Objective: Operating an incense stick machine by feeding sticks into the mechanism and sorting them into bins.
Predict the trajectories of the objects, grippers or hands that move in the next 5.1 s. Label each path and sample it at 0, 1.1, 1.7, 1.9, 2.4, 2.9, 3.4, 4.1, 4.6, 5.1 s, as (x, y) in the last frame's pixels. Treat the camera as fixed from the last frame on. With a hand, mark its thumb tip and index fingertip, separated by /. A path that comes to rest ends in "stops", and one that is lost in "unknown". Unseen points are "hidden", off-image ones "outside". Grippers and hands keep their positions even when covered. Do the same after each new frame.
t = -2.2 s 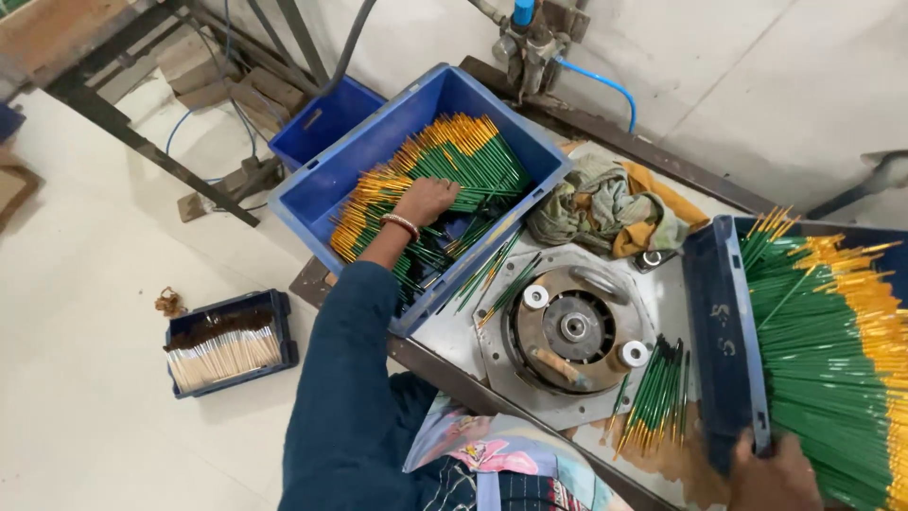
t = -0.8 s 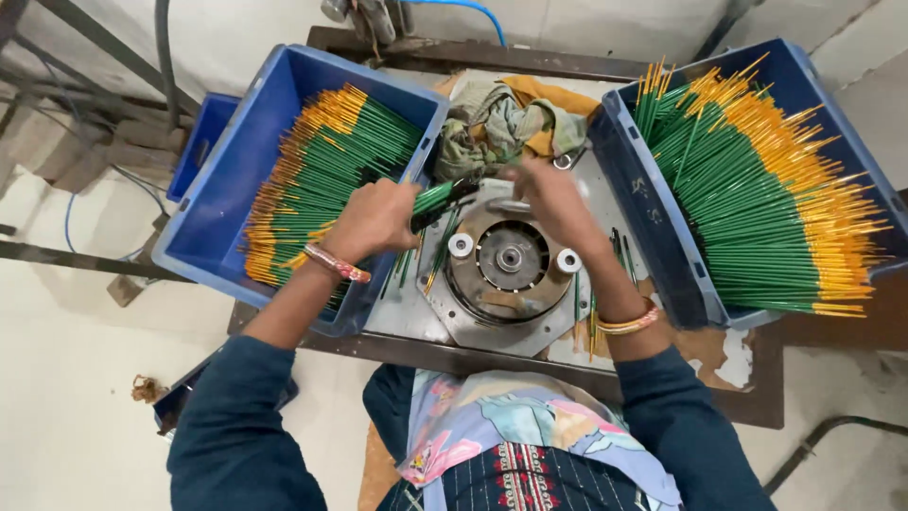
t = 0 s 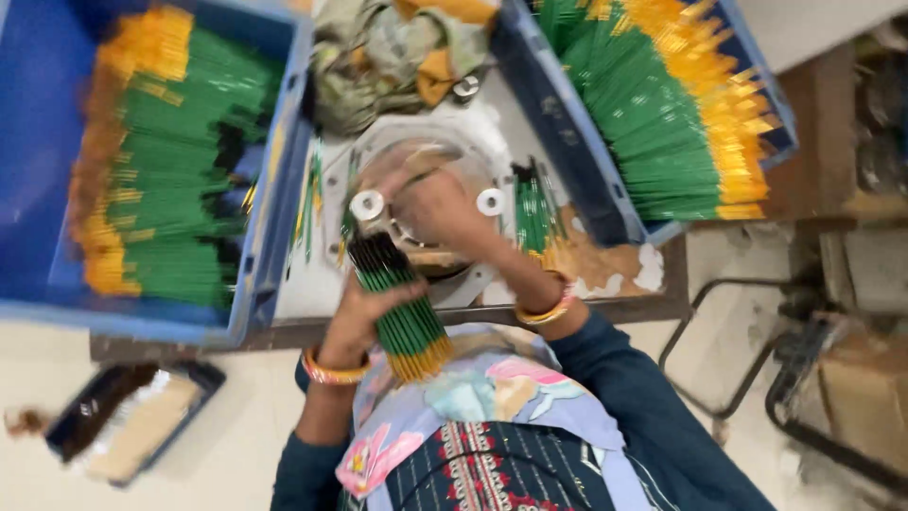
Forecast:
large bundle of green sticks with yellow ends: (400, 308) (373, 317) (372, 332) (368, 337) (361, 317) (374, 335) (373, 315) (370, 332) (366, 338) (374, 314)
small bunch of green sticks with black tips: hidden hidden (454, 225) (449, 226) (463, 217) (458, 233) (504, 216) (482, 209) (453, 226) (425, 281)
left hand: (408, 292)/(402, 268) (394, 305)/(380, 280) (379, 303)/(371, 289) (376, 311)/(369, 298) (381, 300)/(373, 283) (388, 315)/(378, 299) (393, 299)/(384, 287) (382, 308)/(377, 293) (370, 303)/(371, 295) (402, 305)/(384, 278)
right hand: (411, 196)/(395, 194) (452, 229)/(448, 231) (461, 226)/(461, 214) (446, 227)/(442, 220) (466, 238)/(449, 227) (438, 230)/(439, 229) (498, 238)/(481, 241) (441, 236)/(435, 231) (465, 239)/(460, 216) (443, 276)/(438, 266)

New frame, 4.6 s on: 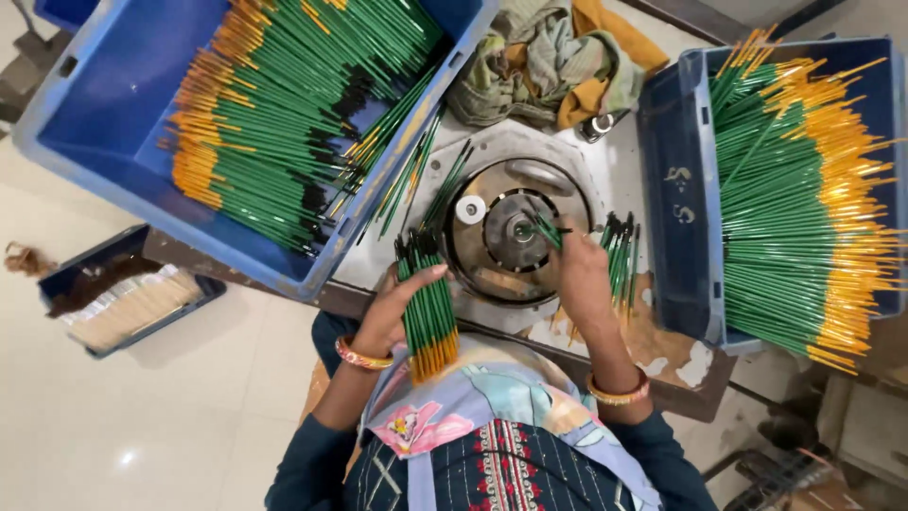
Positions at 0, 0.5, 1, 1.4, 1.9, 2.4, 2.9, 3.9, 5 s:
large bundle of green sticks with yellow ends: (427, 308) (448, 289) (422, 303) (434, 293) (437, 304) (439, 300) (423, 300) (441, 305) (437, 292)
small bunch of green sticks with black tips: (548, 231) (506, 276) (542, 226) (606, 249) (542, 228) (552, 274) (543, 224) (563, 253) (586, 233)
left hand: (444, 276)/(445, 268) (480, 292)/(470, 258) (440, 286)/(437, 270) (465, 288)/(458, 263) (457, 289)/(450, 270) (473, 290)/(467, 261) (443, 282)/(439, 265) (468, 293)/(461, 265) (464, 280)/(460, 257)
right hand: (554, 248)/(559, 224) (526, 278)/(523, 266) (541, 235)/(542, 217) (553, 263)/(553, 255) (541, 239)/(541, 218) (554, 281)/(554, 255) (543, 240)/(544, 217) (535, 246)/(540, 228) (561, 249)/(558, 235)

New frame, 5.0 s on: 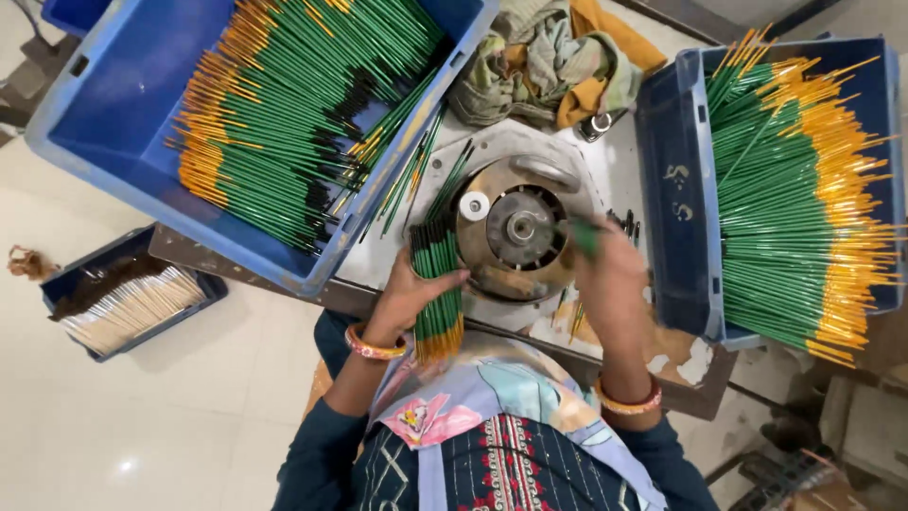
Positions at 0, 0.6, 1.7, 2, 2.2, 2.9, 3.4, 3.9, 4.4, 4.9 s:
large bundle of green sticks with yellow ends: (437, 295) (450, 287) (449, 310) (439, 287) (442, 309) (448, 295) (446, 312) (440, 312) (461, 294) (433, 317)
small bunch of green sticks with black tips: (585, 238) (496, 285) (588, 246) (626, 245) (550, 240) (608, 254) (564, 243) (543, 239) (507, 287) (533, 236)
left hand: (464, 283)/(460, 261) (472, 297)/(465, 265) (480, 304)/(471, 270) (473, 283)/(465, 270) (457, 280)/(456, 269) (478, 291)/(472, 266) (470, 296)/(467, 280) (464, 285)/(459, 272) (484, 301)/(480, 264) (451, 302)/(449, 287)
right hand: (560, 254)/(557, 240) (517, 283)/(527, 258) (551, 244)/(558, 226) (580, 259)/(585, 248) (552, 255)/(562, 221) (563, 269)/(563, 246) (542, 245)/(544, 225) (553, 254)/(561, 224) (508, 298)/(517, 276) (537, 251)/(545, 223)

